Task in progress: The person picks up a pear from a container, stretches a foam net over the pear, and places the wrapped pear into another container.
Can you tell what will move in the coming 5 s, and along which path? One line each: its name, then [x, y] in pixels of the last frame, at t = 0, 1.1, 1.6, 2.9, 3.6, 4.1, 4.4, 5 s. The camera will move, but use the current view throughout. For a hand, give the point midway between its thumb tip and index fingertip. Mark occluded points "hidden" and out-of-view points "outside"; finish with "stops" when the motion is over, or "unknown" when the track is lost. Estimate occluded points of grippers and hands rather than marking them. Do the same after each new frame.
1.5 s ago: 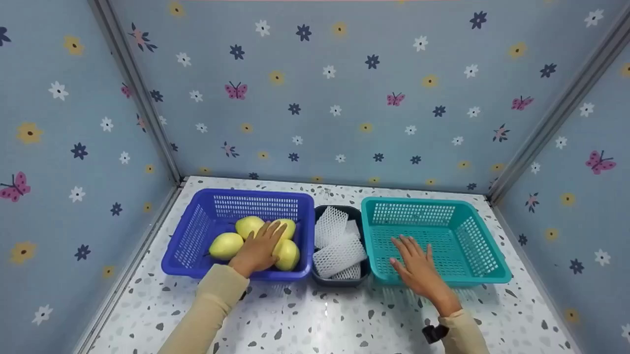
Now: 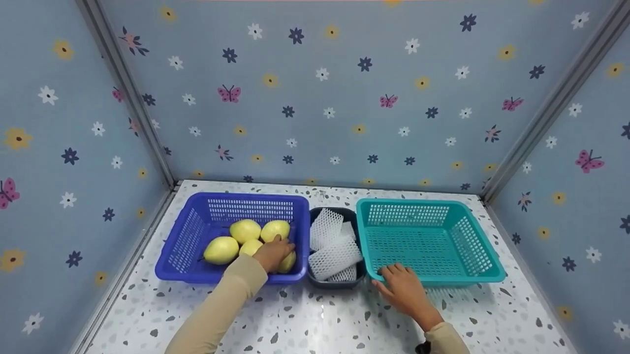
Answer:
yellow pear: [285, 261] [290, 233] [311, 241] [338, 265] [340, 284] [340, 296] [339, 303] [337, 309]
left hand: [279, 250] [284, 231] [306, 237] [332, 255] [331, 272] [332, 285] [331, 291] [330, 297]
right hand: [367, 274] [365, 270] [344, 249] [334, 261] [333, 277] [332, 289] [331, 295] [331, 301]

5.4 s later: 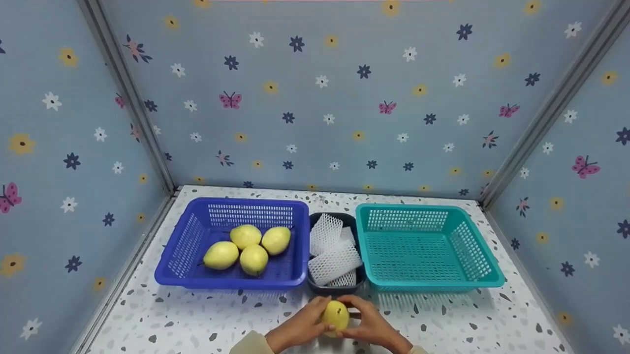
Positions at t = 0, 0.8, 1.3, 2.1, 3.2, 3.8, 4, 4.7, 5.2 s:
white foam net sleeve: [335, 264] [335, 264] [335, 264] [335, 264] [333, 264] [330, 261] [329, 256] [332, 247] [340, 256]
right hand: [329, 310] [326, 311] [332, 295] [339, 237] [341, 244] [335, 240] [334, 237] [339, 226] [350, 235]

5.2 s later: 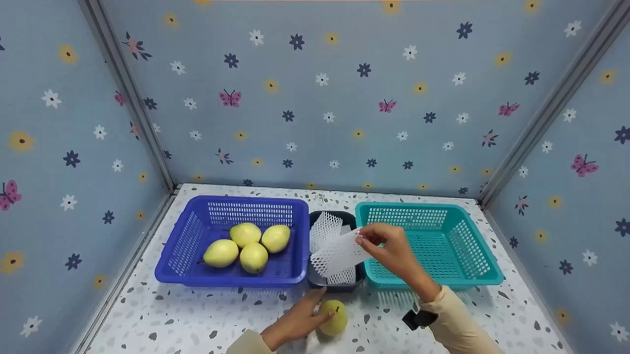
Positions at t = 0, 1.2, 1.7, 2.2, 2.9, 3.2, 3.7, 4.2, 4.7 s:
white foam net sleeve: [340, 254] [331, 270] [333, 278] [334, 287] [334, 295] [334, 306] [334, 313] [333, 315] [330, 318]
left hand: [323, 293] [301, 260] [317, 260] [323, 269] [316, 275] [315, 287] [315, 296] [312, 297] [309, 301]
right hand: [350, 233] [359, 246] [338, 262] unknown

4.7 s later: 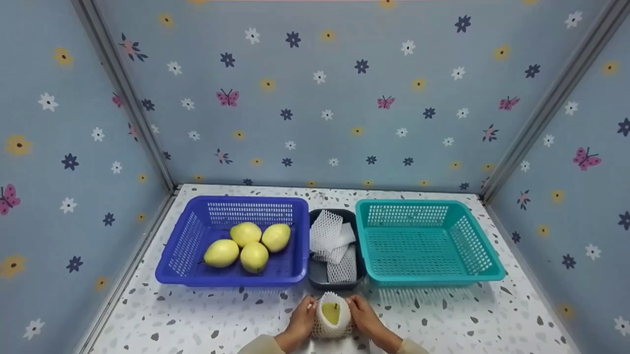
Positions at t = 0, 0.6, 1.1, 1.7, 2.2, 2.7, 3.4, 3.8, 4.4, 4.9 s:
yellow pear: [332, 317] [334, 315] [335, 309] [335, 301] [331, 301] [332, 301] [330, 300] [331, 298] [333, 296] [337, 290]
white foam net sleeve: [332, 317] [334, 313] [334, 307] [335, 301] [331, 301] [332, 301] [331, 300] [331, 298] [334, 294] [338, 290]
left hand: [310, 300] [311, 295] [309, 291] [309, 287] [307, 288] [308, 289] [310, 287] stops
right hand: [339, 296] [340, 293] [340, 289] [338, 282] [337, 287] [334, 290] [333, 289] [342, 276] [327, 290] [330, 283]

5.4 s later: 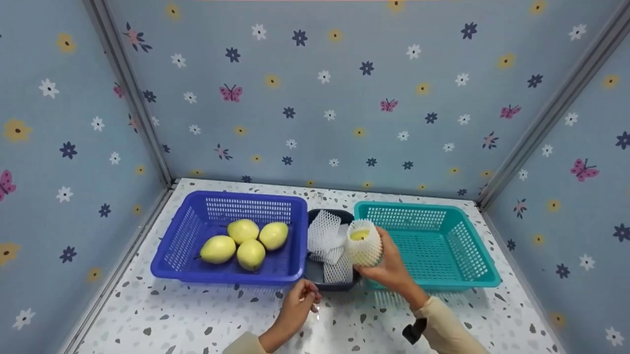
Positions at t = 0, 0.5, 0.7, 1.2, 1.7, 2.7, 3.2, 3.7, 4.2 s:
yellow pear: [363, 246] [387, 220] [389, 216] [388, 215] [385, 226] [380, 236] [384, 238] [396, 246] [396, 246]
white foam net sleeve: [363, 245] [385, 218] [387, 215] [384, 214] [381, 225] [376, 236] [380, 237] [392, 245] [392, 245]
left hand: [309, 286] [292, 268] stops
right hand: [355, 241] [378, 217] [382, 214] [384, 214] [379, 223] [376, 230] [377, 230] [371, 228] [360, 241]

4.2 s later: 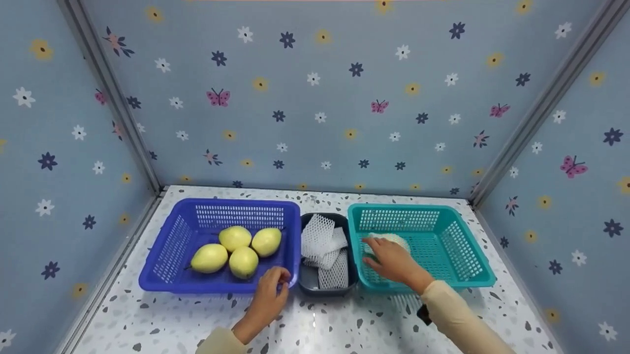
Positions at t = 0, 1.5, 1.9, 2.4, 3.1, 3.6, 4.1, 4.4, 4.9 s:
yellow pear: [243, 262] [245, 263] [246, 263] [247, 261] [249, 256] [267, 247] [299, 259] [317, 270] [329, 286]
left hand: [281, 276] [245, 257] [244, 255] [245, 256] [243, 249] [262, 241] [294, 253] [311, 262] [323, 279]
right hand: [354, 245] [357, 277] [357, 276] [357, 276] [357, 277] [355, 265] [326, 258] [313, 267] [319, 282]

